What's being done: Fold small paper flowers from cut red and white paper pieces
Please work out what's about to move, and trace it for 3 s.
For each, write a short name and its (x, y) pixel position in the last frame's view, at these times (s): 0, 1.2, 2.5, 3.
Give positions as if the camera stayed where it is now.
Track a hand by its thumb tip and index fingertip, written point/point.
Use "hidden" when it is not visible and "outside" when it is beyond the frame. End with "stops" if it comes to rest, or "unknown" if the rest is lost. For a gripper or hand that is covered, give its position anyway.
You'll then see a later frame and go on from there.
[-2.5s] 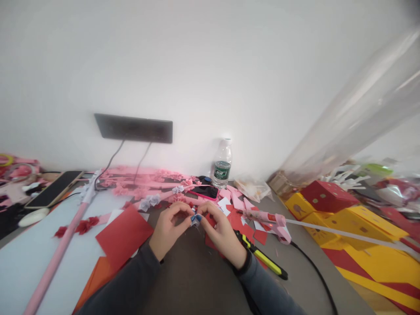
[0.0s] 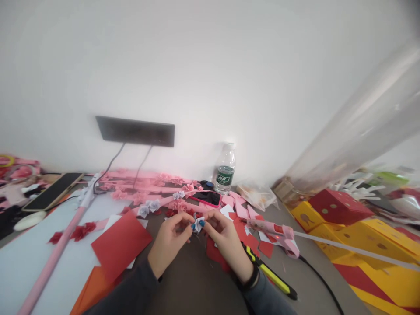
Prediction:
left hand: (194, 226)/(195, 225) (196, 222)/(187, 221) (196, 222)/(192, 219) (195, 221)/(193, 222)
right hand: (200, 220)/(203, 222) (197, 226)/(194, 224) (199, 224)/(200, 227) (201, 227)/(200, 228)

